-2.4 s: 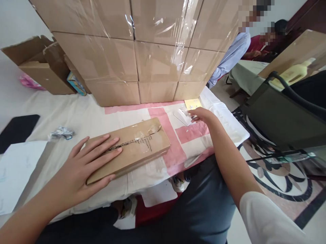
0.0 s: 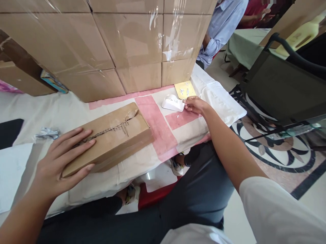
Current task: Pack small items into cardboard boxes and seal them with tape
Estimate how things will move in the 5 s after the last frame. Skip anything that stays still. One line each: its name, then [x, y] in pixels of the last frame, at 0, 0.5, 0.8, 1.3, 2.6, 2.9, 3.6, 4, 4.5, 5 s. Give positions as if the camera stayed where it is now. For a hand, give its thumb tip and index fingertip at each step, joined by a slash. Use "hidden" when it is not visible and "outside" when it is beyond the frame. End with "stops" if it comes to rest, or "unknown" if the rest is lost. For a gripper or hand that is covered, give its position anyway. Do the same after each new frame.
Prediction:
small brown cardboard box: [110, 140] [110, 141] [108, 141] [107, 141] [65, 151] [65, 151] [95, 141] [99, 141] [98, 140] [102, 139]
strip of clear tape: hidden hidden hidden [161, 102] [114, 181] [108, 156] [97, 139] [98, 135] [101, 133] [102, 129]
left hand: [92, 159]/[96, 141] [95, 159]/[96, 141] [95, 160]/[94, 141] [94, 161]/[96, 144] [32, 221]/[16, 240] unknown
right hand: [180, 102]/[192, 103] [183, 104]/[191, 106] [182, 103]/[193, 104] [147, 104]/[155, 104] [85, 201]/[95, 182] [92, 164]/[79, 150] [102, 153]/[92, 131] [101, 154]/[94, 130] [101, 152]/[96, 129] [100, 152]/[97, 131]

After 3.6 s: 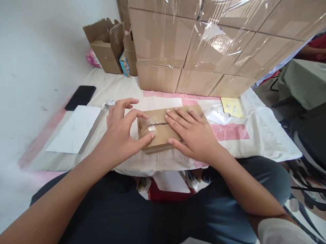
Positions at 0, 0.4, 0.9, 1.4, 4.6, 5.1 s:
small brown cardboard box: [168, 127] [168, 129] [169, 127] [168, 127] [181, 108] [166, 114]
strip of clear tape: [152, 124] [154, 121] [157, 120] [157, 117] [148, 113] [148, 113]
left hand: [152, 134]/[147, 121] [141, 126]/[134, 120] [153, 129]/[148, 117] [152, 118]/[146, 114] [158, 129]/[153, 99] [131, 118]/[135, 104]
right hand: [168, 140]/[163, 118] [168, 140]/[165, 117] [168, 139]/[165, 117] [167, 138]/[165, 118] [248, 94]/[247, 90] [175, 98]/[174, 94]

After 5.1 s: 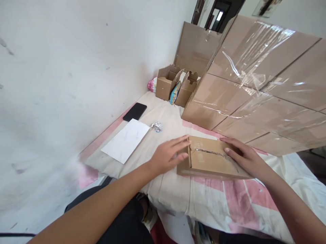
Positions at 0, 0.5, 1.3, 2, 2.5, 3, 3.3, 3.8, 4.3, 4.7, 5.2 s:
white paper sheet: [126, 140] [126, 140] [149, 172] outside [207, 237] [198, 224] [198, 216] [143, 163] [152, 155] stops
bunch of small sticker labels: [157, 127] [162, 144] [179, 201] [247, 222] [236, 219] [246, 213] [244, 215] [225, 211] [225, 225] [223, 238] [221, 234]
left hand: [187, 154]/[190, 141] [159, 127]/[162, 129] [170, 192]/[171, 193] [237, 208]/[242, 212] [227, 210]/[232, 206] [217, 217]/[211, 214] [210, 216]/[210, 215] [140, 132]/[134, 132] [189, 190]/[193, 193] [207, 224]/[218, 222] [209, 225]/[216, 231]
right hand: [226, 146]/[222, 140] [270, 194]/[271, 191] [218, 236]/[213, 196] [254, 226]/[239, 219] [241, 219]/[228, 216] [249, 211]/[240, 213] [248, 213]/[237, 213] [227, 208]/[219, 209] [227, 221]/[214, 216] [221, 232]/[209, 227] [218, 224]/[207, 222]

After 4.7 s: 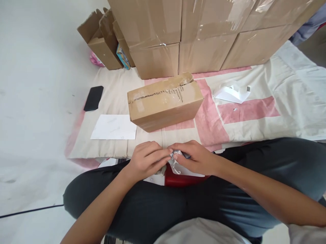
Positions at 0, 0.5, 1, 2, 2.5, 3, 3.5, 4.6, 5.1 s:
bunch of small sticker labels: [175, 160] [175, 158] [178, 150] [120, 128] [117, 126] [115, 124] stops
small white sticker label: hidden hidden hidden [64, 128] [89, 129] [165, 154] [161, 156] stops
left hand: [166, 156]/[170, 151] [166, 157]/[169, 158] [162, 156]/[162, 158] [61, 128]/[63, 128] [81, 127]/[88, 126] [163, 161]/[165, 161] [160, 159]/[157, 158] [158, 154]/[159, 156] [158, 154]/[159, 159]
right hand: [173, 157]/[167, 157] [173, 153]/[168, 155] [176, 142]/[172, 148] [120, 139]/[104, 132] [84, 136]/[97, 132] [167, 160]/[169, 164] [166, 157]/[162, 162] [163, 156]/[164, 161] [163, 156]/[164, 162]

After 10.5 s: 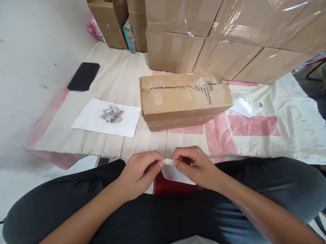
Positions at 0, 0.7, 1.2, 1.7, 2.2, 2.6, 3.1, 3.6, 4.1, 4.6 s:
small white sticker label: [169, 162] [169, 163] [169, 163] [170, 163] [170, 162] [169, 162] [170, 162] [171, 161] [179, 150] [178, 152]
left hand: [162, 161]/[162, 169] [162, 162]/[161, 170] [162, 163]/[161, 170] [161, 163]/[161, 170] [161, 162]/[161, 170] [162, 162]/[160, 170] [161, 161]/[160, 170] [161, 160]/[160, 168] [144, 148]/[144, 157] [95, 114]/[97, 112]
right hand: [174, 163]/[178, 170] [173, 164]/[178, 171] [175, 164]/[180, 171] [175, 164]/[180, 171] [175, 164]/[180, 171] [176, 163]/[180, 171] [175, 164]/[180, 171] [176, 161]/[181, 169] [183, 153]/[188, 160] [182, 154]/[189, 160]

